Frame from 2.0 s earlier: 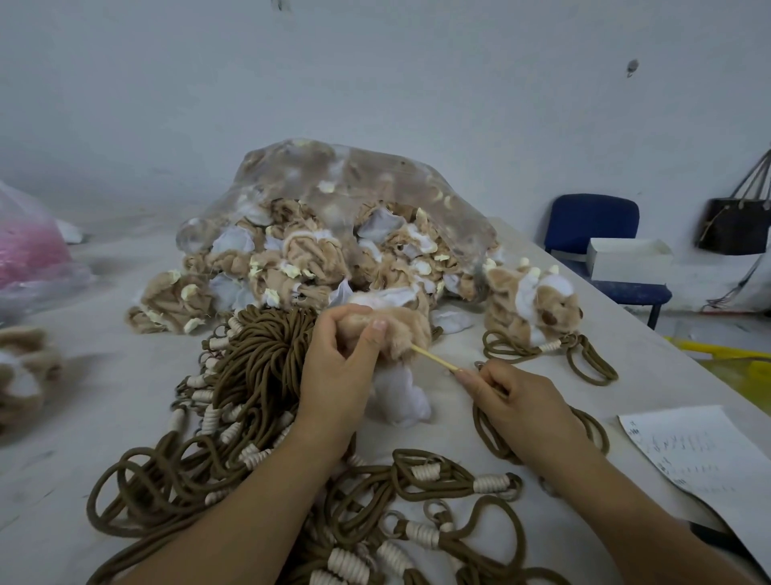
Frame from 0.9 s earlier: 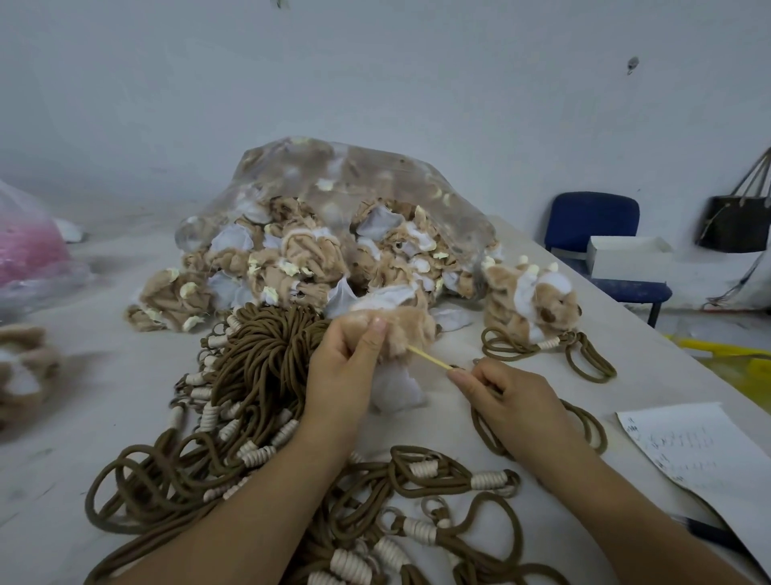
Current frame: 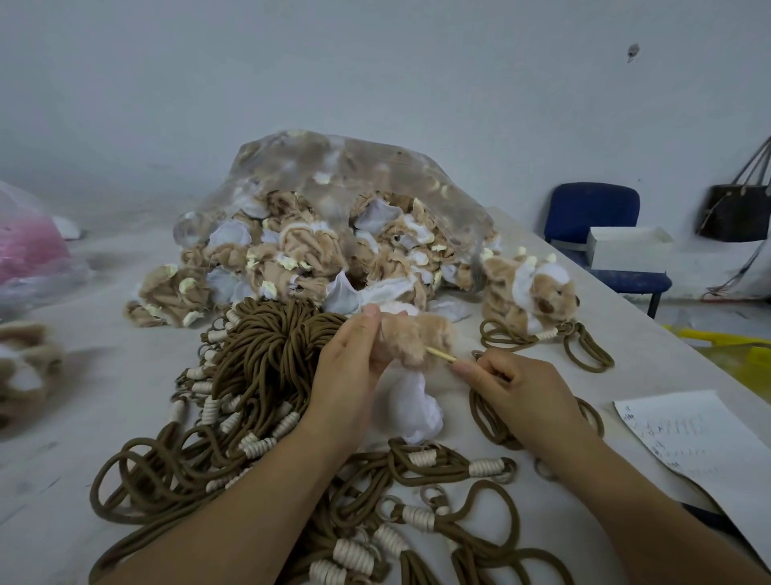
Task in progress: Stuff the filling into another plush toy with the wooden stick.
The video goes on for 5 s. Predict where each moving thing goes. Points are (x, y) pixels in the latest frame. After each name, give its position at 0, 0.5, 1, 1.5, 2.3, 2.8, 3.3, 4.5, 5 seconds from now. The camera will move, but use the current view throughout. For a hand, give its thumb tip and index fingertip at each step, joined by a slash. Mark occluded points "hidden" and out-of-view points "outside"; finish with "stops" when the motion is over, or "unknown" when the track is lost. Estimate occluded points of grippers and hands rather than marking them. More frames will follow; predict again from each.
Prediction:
tan and white plush toy: (410, 347) (410, 349) (406, 343) (409, 332) (416, 361) (417, 368) (401, 343) (418, 339) (414, 357)
thin wooden stick: (442, 355) (446, 345) (443, 343) (445, 348) (427, 361) (434, 367) (437, 363) (447, 355) (449, 350)
left hand: (374, 305)/(410, 340) (376, 309)/(385, 345) (367, 313)/(382, 328) (364, 314)/(383, 318) (408, 318)/(413, 376) (395, 317)/(406, 386) (389, 321)/(411, 338) (384, 322)/(402, 324) (395, 318)/(404, 330)
right hand: (463, 365)/(488, 392) (467, 349)/(504, 376) (470, 353)/(506, 379) (468, 359)/(504, 384) (443, 371)/(463, 394) (452, 375)/(478, 395) (456, 373)/(485, 400) (459, 365)/(487, 396) (465, 360)/(490, 387)

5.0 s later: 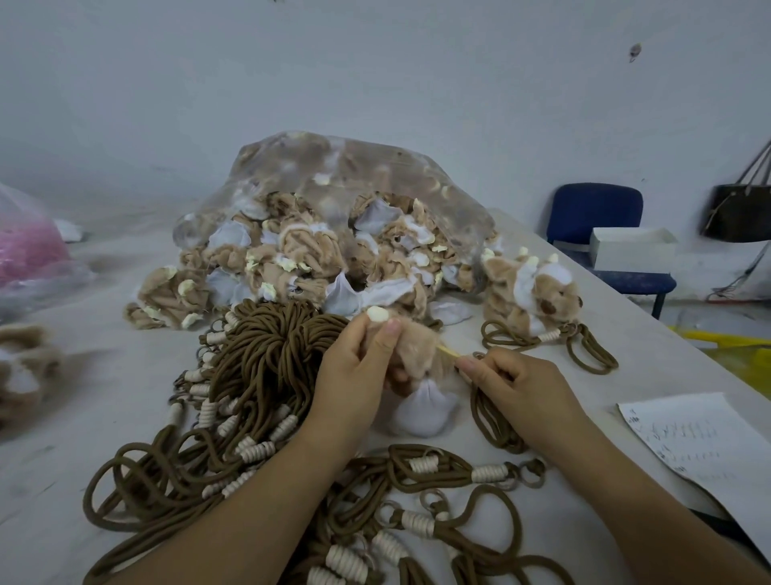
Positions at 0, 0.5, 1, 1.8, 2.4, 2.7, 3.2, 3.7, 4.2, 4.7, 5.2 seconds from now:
tan and white plush toy: (413, 359) (421, 361) (412, 358) (422, 354) (407, 322) (411, 340) (414, 347) (424, 370) (413, 359) (417, 359) (433, 358)
thin wooden stick: (449, 352) (451, 350) (446, 349) (451, 343) (456, 348) (451, 355) (459, 358) (455, 370) (452, 363) (456, 365) (469, 365)
left hand: (394, 320)/(403, 331) (392, 318)/(420, 344) (382, 323)/(404, 333) (408, 337)/(407, 353) (412, 335)/(434, 342) (427, 340)/(389, 284) (421, 337)/(388, 300) (432, 345)/(429, 372) (387, 321)/(399, 331) (396, 325)/(399, 317) (412, 327)/(426, 324)
right hand: (466, 362)/(492, 390) (463, 361)/(489, 390) (462, 358)/(498, 387) (459, 356)/(503, 382) (471, 359)/(516, 394) (466, 368)/(507, 393) (476, 368)/(522, 392) (457, 374)/(510, 398) (472, 371)/(523, 394) (470, 374)/(510, 399) (478, 373)/(519, 398)

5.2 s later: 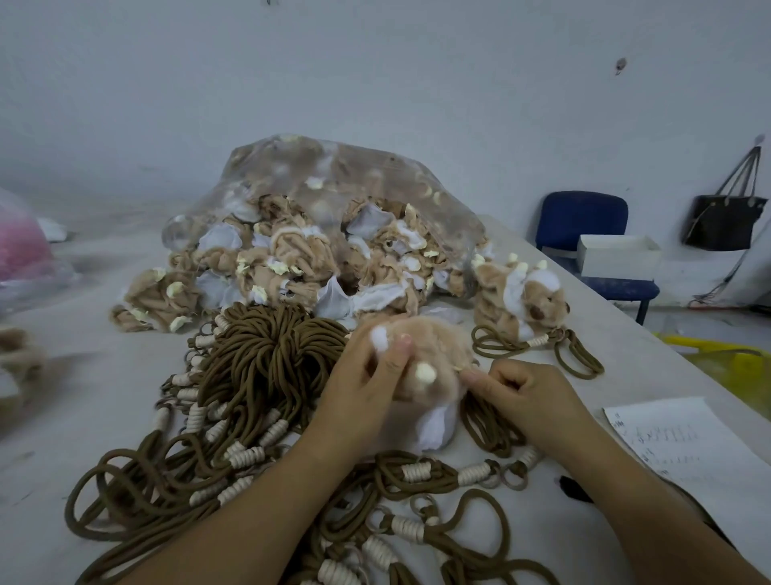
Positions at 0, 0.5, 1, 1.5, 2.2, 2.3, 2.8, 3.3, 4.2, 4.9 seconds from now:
tan and white plush toy: (424, 362) (414, 354) (416, 351) (417, 350) (406, 346) (406, 344) (412, 344) (425, 353) (385, 327) (430, 354)
thin wooden stick: (459, 369) (458, 365) (456, 369) (453, 373) (449, 362) (447, 360) (450, 365) (446, 361) (440, 354) hidden
left hand: (404, 332)/(417, 329) (393, 332)/(395, 321) (384, 328)/(392, 320) (391, 332)/(399, 325) (378, 329)/(379, 323) (379, 329)/(377, 320) (389, 332)/(392, 328) (385, 324)/(409, 331) (376, 321)/(379, 302) (398, 340)/(414, 353)
right hand: (468, 377)/(508, 402) (472, 372)/(510, 392) (463, 373)/(510, 398) (462, 375)/(512, 398) (463, 372)/(510, 395) (462, 371)/(509, 398) (459, 373)/(505, 399) (453, 373)/(493, 397) (459, 366)/(500, 395) (460, 372)/(508, 396)

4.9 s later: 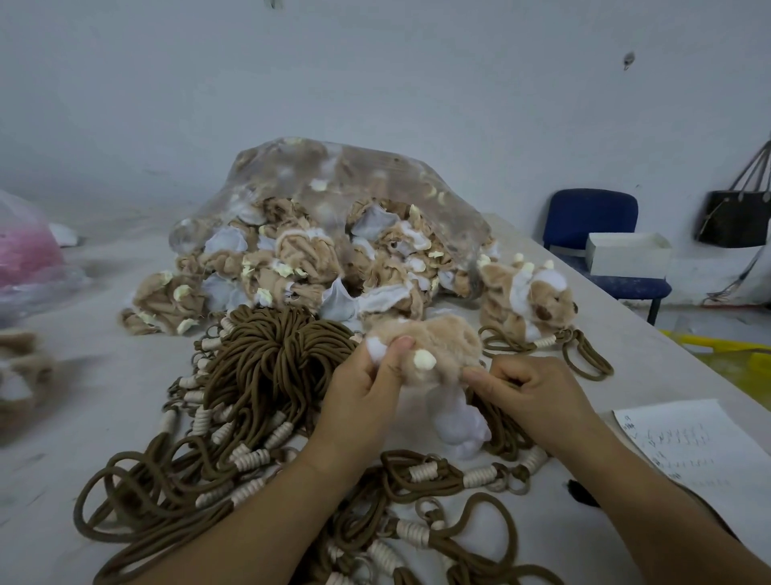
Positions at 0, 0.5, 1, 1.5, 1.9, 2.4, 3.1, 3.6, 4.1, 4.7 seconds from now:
tan and white plush toy: (434, 356) (424, 352) (430, 367) (417, 350) (417, 352) (429, 363) (425, 371) (412, 361) (419, 362) (420, 392)
left hand: (401, 342)/(419, 355) (380, 329)/(411, 334) (393, 340)/(421, 343) (383, 331)/(407, 338) (373, 332)/(402, 338) (387, 327)/(426, 344) (397, 339)/(424, 363) (396, 340)/(414, 351) (398, 338)/(414, 357) (386, 343)/(397, 398)
right hand: (465, 374)/(514, 399) (456, 374)/(497, 400) (467, 370)/(518, 397) (444, 376)/(490, 409) (462, 373)/(512, 401) (452, 373)/(500, 403) (467, 375)/(510, 401) (461, 375)/(498, 397) (458, 377)/(496, 400) (462, 377)/(508, 402)

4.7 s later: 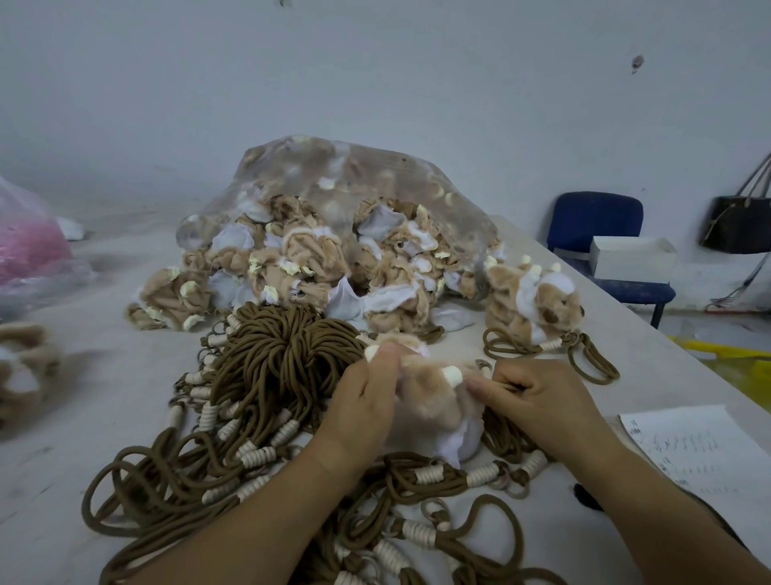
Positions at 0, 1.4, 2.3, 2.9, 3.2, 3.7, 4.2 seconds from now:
tan and white plush toy: (428, 393) (415, 340) (415, 353) (419, 366) (412, 365) (420, 366) (414, 362)
left hand: (395, 343)/(404, 398) (395, 331)/(428, 337) (378, 322)/(385, 331) (413, 339)/(403, 326) (403, 331)/(393, 348) (404, 332)/(409, 343) (384, 324)/(401, 334)
right hand: (470, 379)/(515, 405) (486, 355)/(513, 397) (477, 366)/(517, 401) (470, 376)/(513, 405) (471, 374)/(514, 403) (473, 374)/(516, 404) (461, 372)/(490, 403)

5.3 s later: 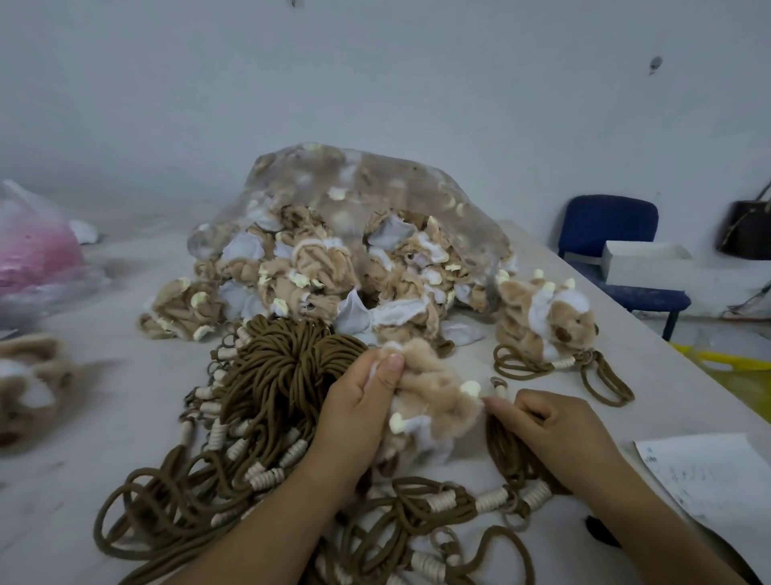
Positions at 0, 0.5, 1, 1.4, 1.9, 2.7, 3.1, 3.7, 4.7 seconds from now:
tan and white plush toy: (426, 398) (446, 413) (434, 399) (456, 420) (454, 421) (439, 403) (440, 414) stops
left hand: (398, 354)/(416, 370) (430, 377)/(444, 391) (414, 361)/(417, 376) (440, 381)/(453, 383) (432, 377)/(445, 389) (434, 358)/(419, 341) (421, 363)/(437, 368) (408, 347)/(419, 341) (411, 354)/(424, 373)
right hand: (491, 405)/(539, 435) (479, 400)/(501, 431) (493, 403)/(537, 432) (486, 405)/(526, 437) (490, 407)/(526, 434) (494, 397)/(539, 427) (486, 402)/(526, 432) (488, 402)/(525, 430) (495, 396)/(532, 428)

